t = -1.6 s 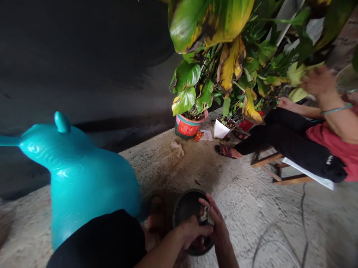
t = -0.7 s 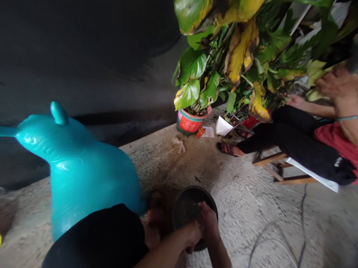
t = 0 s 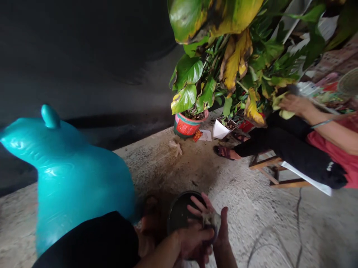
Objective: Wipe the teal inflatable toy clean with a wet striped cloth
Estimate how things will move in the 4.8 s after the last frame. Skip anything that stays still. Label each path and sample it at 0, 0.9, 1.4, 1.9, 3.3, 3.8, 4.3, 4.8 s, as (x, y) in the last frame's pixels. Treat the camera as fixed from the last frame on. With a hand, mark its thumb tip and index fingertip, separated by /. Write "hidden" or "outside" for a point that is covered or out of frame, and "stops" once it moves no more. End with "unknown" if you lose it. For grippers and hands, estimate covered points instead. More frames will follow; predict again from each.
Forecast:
white and purple striped cloth: (210, 222) hidden hidden (202, 208) outside hidden outside (60, 219)
left hand: (216, 229)/(215, 234) (216, 227)/(213, 224) unknown
right hand: (227, 206)/(205, 194) (205, 198)/(200, 200) (205, 205)/(200, 207) unknown

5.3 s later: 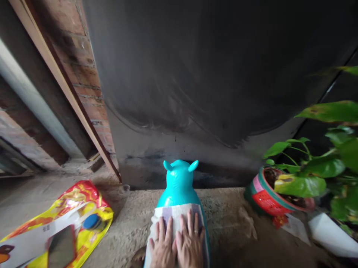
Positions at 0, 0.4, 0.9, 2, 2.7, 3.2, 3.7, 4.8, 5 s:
white and purple striped cloth: (177, 226) (177, 213) (178, 236) (178, 248) (172, 217) (173, 225) (171, 225) (174, 232) (175, 216)
left hand: (171, 235)/(171, 218) (173, 220)/(172, 206) (174, 256)/(175, 235) outside/(173, 247) (164, 215)/(163, 204) (162, 230)/(164, 217) (160, 228)/(162, 218) unknown
right hand: (178, 228)/(181, 213) (177, 214)/(183, 201) (185, 248)/(189, 233) (184, 264)/(189, 241) (169, 222)/(168, 207) (166, 237)/(162, 221) (165, 236)/(160, 222) (172, 240)/(168, 232) (174, 219)/(170, 207)

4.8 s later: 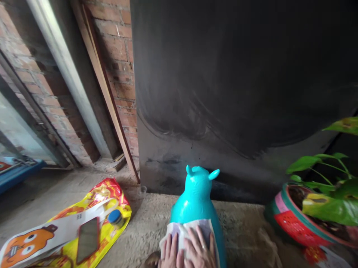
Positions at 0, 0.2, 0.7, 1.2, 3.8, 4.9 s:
white and purple striped cloth: (189, 240) (190, 223) (190, 243) (196, 233) (193, 247) (190, 237)
right hand: (187, 248)/(183, 239) (189, 226)/(185, 212) (196, 263)/(193, 248) (206, 229)/(206, 218) (199, 247)/(212, 238) (198, 240)/(205, 226)

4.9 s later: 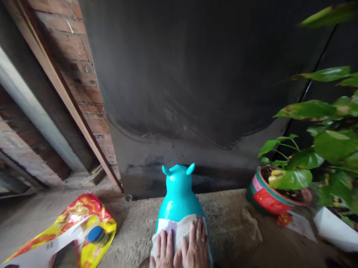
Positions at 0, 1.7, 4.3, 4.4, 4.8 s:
white and purple striped cloth: (179, 235) (176, 199) (183, 253) (183, 257) outside
left hand: (173, 247)/(170, 232) (177, 208)/(169, 199) (171, 262)/(178, 231) (175, 260)/(183, 230) (171, 258)/(177, 253)
right hand: (187, 237)/(193, 221) (184, 191)/(192, 180) unknown

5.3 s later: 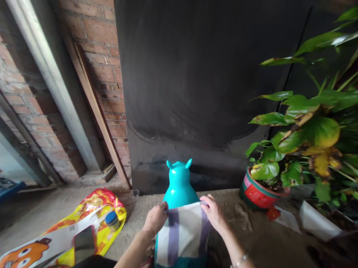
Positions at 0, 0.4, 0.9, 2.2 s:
white and purple striped cloth: (183, 232) (186, 197) (183, 223) (181, 220)
left hand: (164, 213)/(167, 212) (163, 215)/(167, 213) (173, 227)/(172, 217) (171, 231)/(166, 222)
right hand: (204, 204)/(199, 202) (204, 204)/(201, 207) (195, 220)/(194, 209) (181, 235)/(178, 222)

